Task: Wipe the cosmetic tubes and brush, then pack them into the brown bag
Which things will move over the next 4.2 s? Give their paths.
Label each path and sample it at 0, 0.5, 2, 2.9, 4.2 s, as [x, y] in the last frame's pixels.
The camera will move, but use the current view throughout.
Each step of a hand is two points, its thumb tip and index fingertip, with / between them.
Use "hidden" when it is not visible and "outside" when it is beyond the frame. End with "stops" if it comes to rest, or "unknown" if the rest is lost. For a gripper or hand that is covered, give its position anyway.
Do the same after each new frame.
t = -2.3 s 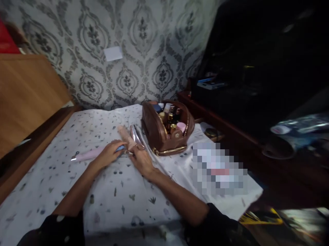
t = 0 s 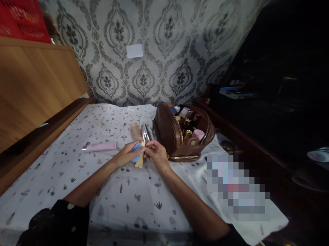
slim beige tube with metallic cap: [142, 150] [138, 143] stops
blue wiping cloth: [136, 150] [133, 149] [127, 145] stops
left hand: [145, 149]/[147, 148] [142, 146]/[141, 141] [130, 134]/[126, 138] stops
right hand: [142, 147]/[147, 147] [141, 146]/[139, 148] [143, 144]/[140, 147] [141, 147]/[145, 147] [146, 142]/[146, 149]

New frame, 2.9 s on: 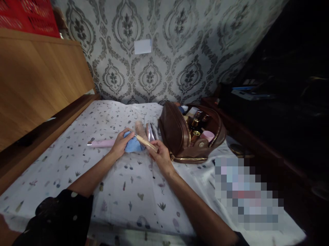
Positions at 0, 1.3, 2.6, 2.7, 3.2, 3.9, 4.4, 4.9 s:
slim beige tube with metallic cap: [144, 142] [143, 140] [142, 141] [141, 140] [142, 142] [140, 143] [139, 140] [146, 131]
blue wiping cloth: [133, 143] [131, 144] [130, 144] [130, 143] [131, 143] [132, 145] [139, 151] [146, 148]
left hand: [136, 132]/[132, 136] [136, 133]/[133, 136] [133, 132]/[132, 133] [133, 132]/[132, 133] [134, 131]/[133, 132] [135, 129]/[131, 136] [145, 132]/[140, 139] [157, 134]/[146, 136]
right hand: [146, 145]/[150, 146] [151, 141]/[151, 148] [147, 145]/[148, 149] [147, 144]/[149, 151] [149, 143]/[145, 151] [141, 150]/[143, 149] [138, 151]/[137, 153] [150, 146]/[148, 143]

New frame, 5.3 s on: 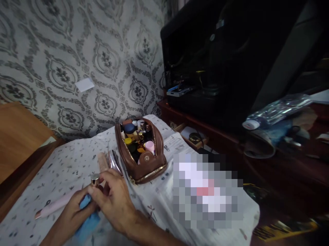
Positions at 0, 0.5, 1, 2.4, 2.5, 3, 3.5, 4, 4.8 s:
slim beige tube with metallic cap: [96, 182] [120, 198] [151, 131] [136, 135] [135, 135] hidden hidden hidden hidden
blue wiping cloth: [87, 219] [106, 219] [124, 219] stops
right hand: [86, 190]/[93, 189] [119, 189]/[130, 179] [157, 129]/[166, 124] [145, 136]/[149, 140] [143, 136]/[147, 141] [131, 143]/[131, 143] [131, 147]/[133, 148] [135, 137]/[134, 137] [135, 136]/[134, 138]

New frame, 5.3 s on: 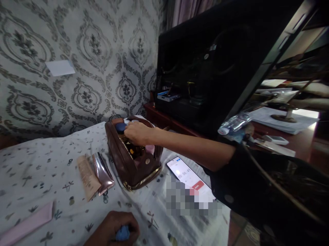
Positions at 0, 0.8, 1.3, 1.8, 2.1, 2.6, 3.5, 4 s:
slim beige tube with metallic cap: hidden hidden hidden hidden hidden [134, 133] [132, 120] [149, 120]
blue wiping cloth: [122, 234] [122, 233] [122, 233] [119, 228] [110, 141] [113, 145] [107, 153] [106, 149]
left hand: [136, 234]/[137, 238] [138, 234]/[137, 240] [137, 233]/[137, 240] [133, 219]/[134, 222] [116, 130]/[118, 131] [126, 137]/[127, 132] [123, 148]/[125, 149] [122, 150]/[126, 147]
right hand: [130, 138]/[129, 138] [129, 142]/[129, 139] [131, 144]/[128, 139] [132, 145]/[127, 139] [134, 145]/[130, 136] [140, 138]/[141, 135] [146, 127]/[143, 126] [166, 126]/[168, 129]

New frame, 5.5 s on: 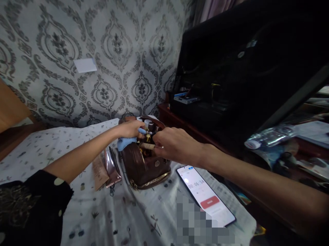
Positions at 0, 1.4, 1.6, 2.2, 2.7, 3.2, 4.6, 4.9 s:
slim beige tube with metallic cap: [148, 146] [151, 143] [152, 143] [171, 140] [162, 141] [144, 138] hidden hidden
blue wiping cloth: [126, 142] [128, 140] [128, 140] [126, 153] [125, 159] [123, 160] [83, 200] [55, 203]
left hand: [143, 138]/[144, 135] [143, 135]/[145, 129] [143, 131]/[145, 126] [125, 146]/[137, 145] [121, 150]/[137, 145] [121, 152]/[135, 145] [83, 194]/[91, 189] [59, 196]/[58, 188]
right hand: [154, 146]/[157, 146] [154, 145]/[164, 148] [156, 145]/[165, 147] [177, 144]/[190, 156] [164, 148]/[168, 151] [150, 146]/[147, 144] [99, 211]/[94, 206] [82, 211]/[77, 209]

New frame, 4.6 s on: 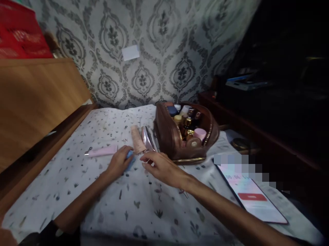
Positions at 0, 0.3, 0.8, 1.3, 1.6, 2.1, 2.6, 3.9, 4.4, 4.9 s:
blue wiping cloth: [130, 157] [112, 154] [112, 152] [118, 145] [114, 149] [132, 154] [123, 149] [119, 152] [122, 155] [125, 155]
pink tube with silver cap: [102, 151] [102, 151] [115, 154] [128, 157] [125, 157] [136, 158] [131, 156] [131, 155] [131, 153] [130, 157]
left hand: [131, 153]/[134, 152] [115, 150]/[113, 147] [114, 148]/[112, 150] [119, 138]/[118, 141] [116, 142]/[114, 144] [130, 149]/[132, 147] [119, 147]/[124, 143] [117, 145]/[119, 147] [122, 148]/[125, 149] [122, 147]/[124, 150]
right hand: [144, 165]/[139, 162] [129, 164]/[126, 162] [122, 167]/[125, 162] [121, 170]/[122, 155] [125, 172]/[124, 156] [131, 165]/[132, 151] [131, 164]/[134, 155] [134, 163]/[136, 155] [134, 157]/[136, 150] [130, 158]/[135, 157]

